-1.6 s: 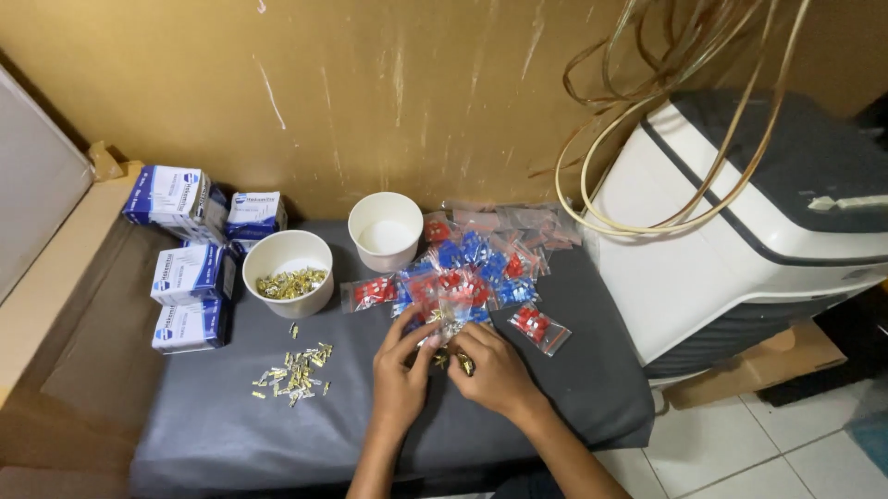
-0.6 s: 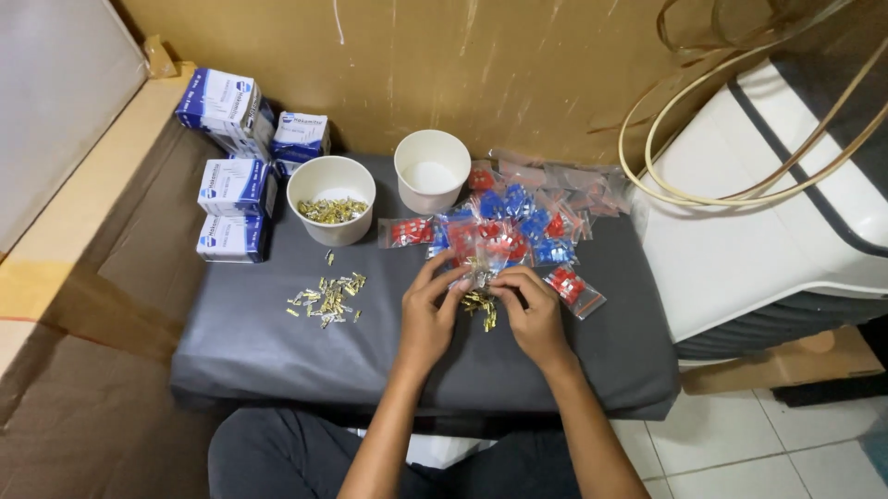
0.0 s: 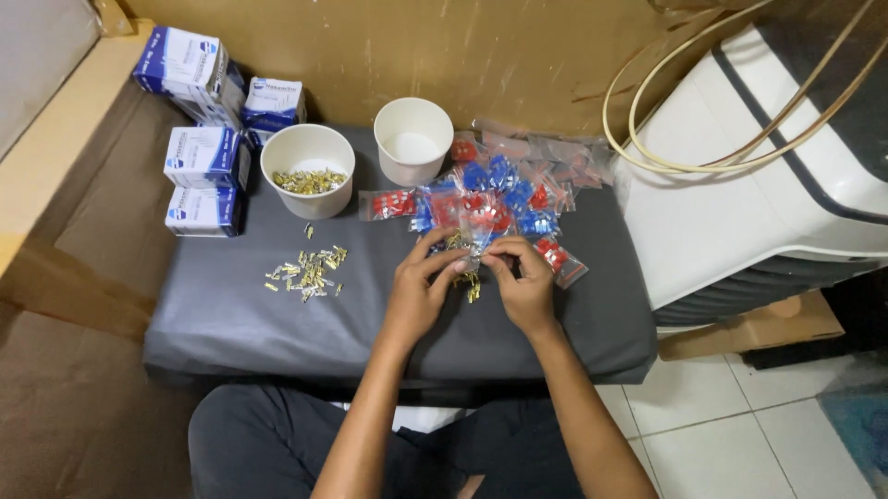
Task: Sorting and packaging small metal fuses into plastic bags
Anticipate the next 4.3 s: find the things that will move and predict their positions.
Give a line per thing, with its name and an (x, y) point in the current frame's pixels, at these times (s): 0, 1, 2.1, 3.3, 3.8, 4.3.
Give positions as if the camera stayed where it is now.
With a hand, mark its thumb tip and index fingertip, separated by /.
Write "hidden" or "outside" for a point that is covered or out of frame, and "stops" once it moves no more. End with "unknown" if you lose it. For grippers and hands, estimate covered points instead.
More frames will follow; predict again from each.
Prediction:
left hand: (464, 267)/(469, 254) (438, 242)/(448, 239) (440, 244)/(449, 233) (463, 264)/(472, 253) (448, 250)/(456, 235) (449, 247)/(456, 235)
right hand: (482, 255)/(488, 253) (474, 284)/(471, 263) (458, 285)/(462, 282) (482, 261)/(476, 262) (486, 265)/(481, 248) (465, 277)/(463, 262)

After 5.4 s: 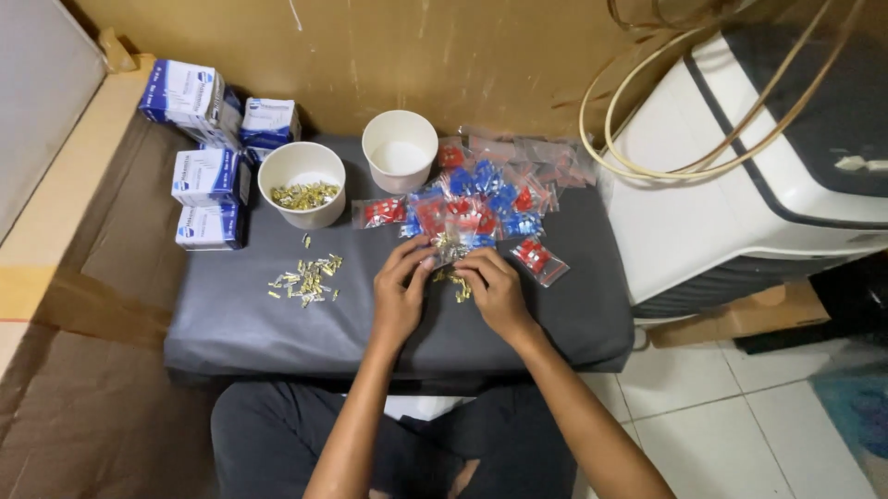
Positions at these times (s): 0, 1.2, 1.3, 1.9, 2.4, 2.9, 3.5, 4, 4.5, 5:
left hand: (432, 261)/(438, 251) (442, 274)/(448, 258) (449, 278)/(454, 267) (444, 273)/(449, 262) (447, 280)/(452, 273) (430, 269)/(435, 258) (437, 267)/(440, 256) stops
right hand: (457, 269)/(453, 267) (470, 270)/(474, 261) (469, 273)/(475, 265) (471, 270)/(471, 264) (462, 274)/(459, 272) (466, 301)/(463, 273) (474, 301)/(464, 286) (472, 276)/(467, 267) (467, 272)/(467, 261) (465, 280)/(458, 262)

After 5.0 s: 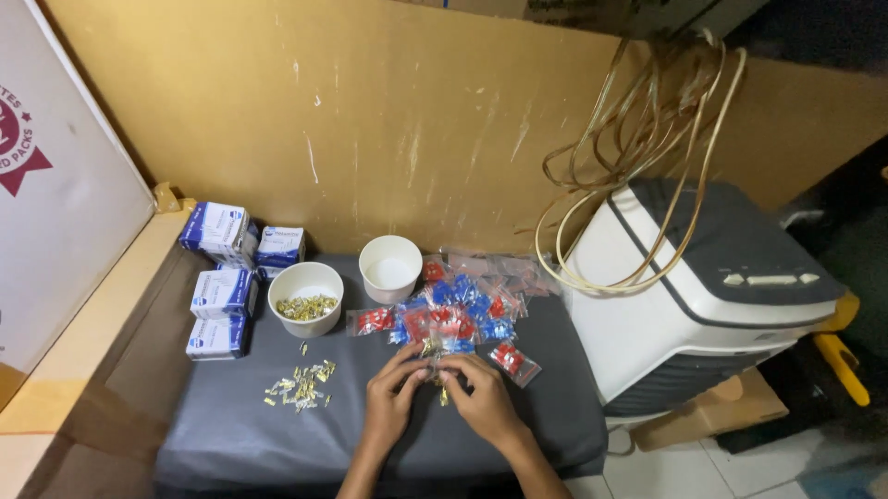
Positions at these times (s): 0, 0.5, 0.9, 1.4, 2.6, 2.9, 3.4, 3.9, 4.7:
left hand: (424, 375)/(429, 362) (408, 364)/(414, 354) (413, 369)/(413, 352) stops
right hand: (445, 379)/(439, 363) (450, 402)/(448, 383) (447, 401)/(440, 389) (446, 401)/(441, 395) (445, 400)/(442, 392) (445, 393)/(443, 390) (436, 396)/(434, 384) (437, 390)/(437, 388) (448, 359)/(439, 354)

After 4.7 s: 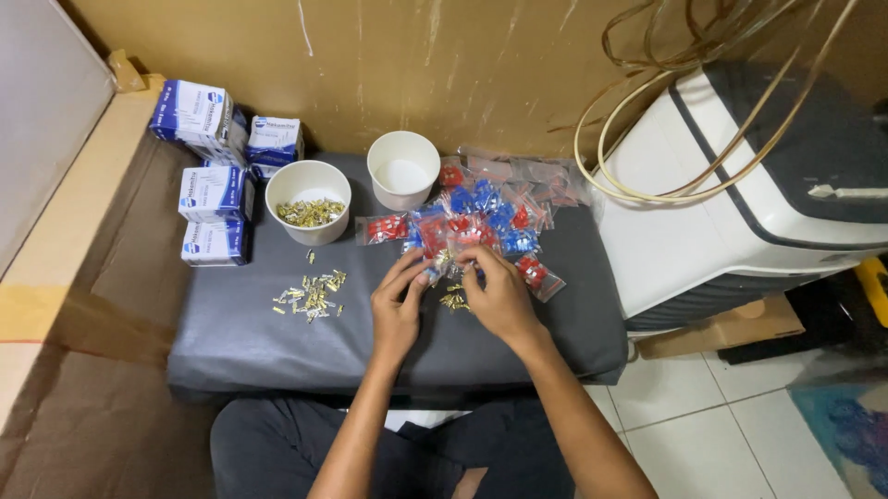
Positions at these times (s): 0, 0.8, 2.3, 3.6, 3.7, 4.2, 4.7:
right hand: (466, 267)/(456, 262) (445, 290)/(443, 287) (465, 292)/(456, 284) (460, 273)/(451, 271) (460, 272)/(450, 269) (479, 315)/(474, 302) (468, 300)/(468, 301)

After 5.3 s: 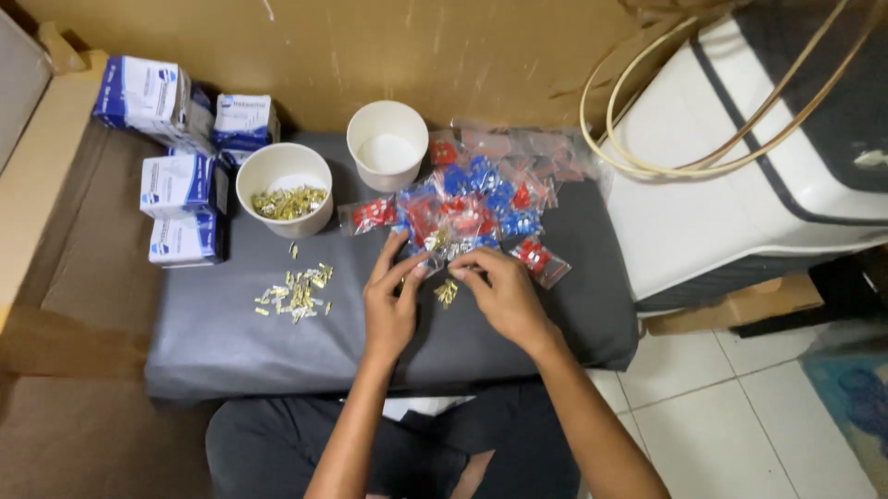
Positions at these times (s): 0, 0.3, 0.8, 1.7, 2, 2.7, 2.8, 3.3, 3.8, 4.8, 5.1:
right hand: (456, 274)/(450, 269) (460, 264)/(446, 257) (454, 268)/(439, 266) (463, 302)/(455, 293) (459, 303)/(454, 292) (463, 282)/(460, 276) (462, 276)/(458, 271) (455, 272)/(450, 269) (458, 272)/(449, 266) (467, 275)/(466, 274) (452, 263)/(446, 259)

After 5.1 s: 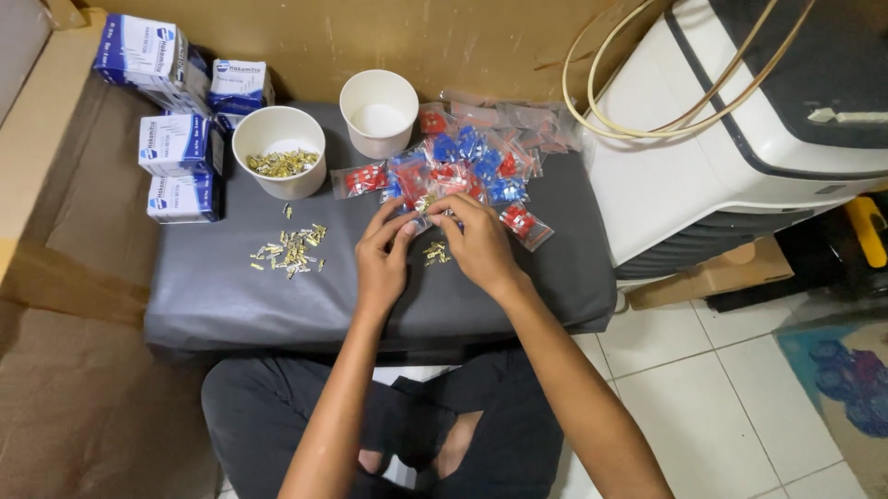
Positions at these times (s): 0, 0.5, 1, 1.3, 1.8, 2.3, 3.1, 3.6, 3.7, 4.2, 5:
small clear zip bag with metal fuses: (423, 212) (420, 212) (423, 260) (419, 262) (417, 235) (419, 220) (424, 211) stops
left hand: (413, 227)/(419, 214) (405, 224)/(412, 210) (409, 228)/(402, 201) (388, 226)/(409, 208) (413, 235)/(419, 212) (415, 234)/(424, 216) (424, 232)/(422, 211) (423, 233)/(422, 215) stops
right hand: (432, 217)/(427, 213) (434, 205)/(425, 200) (448, 258)/(441, 239) (450, 267)/(436, 248) (433, 234)/(429, 234) (420, 217)/(420, 217) (450, 252)/(444, 245) (449, 252)/(449, 250) (451, 248)/(449, 249) (452, 244)/(448, 238) (436, 231)/(431, 227)

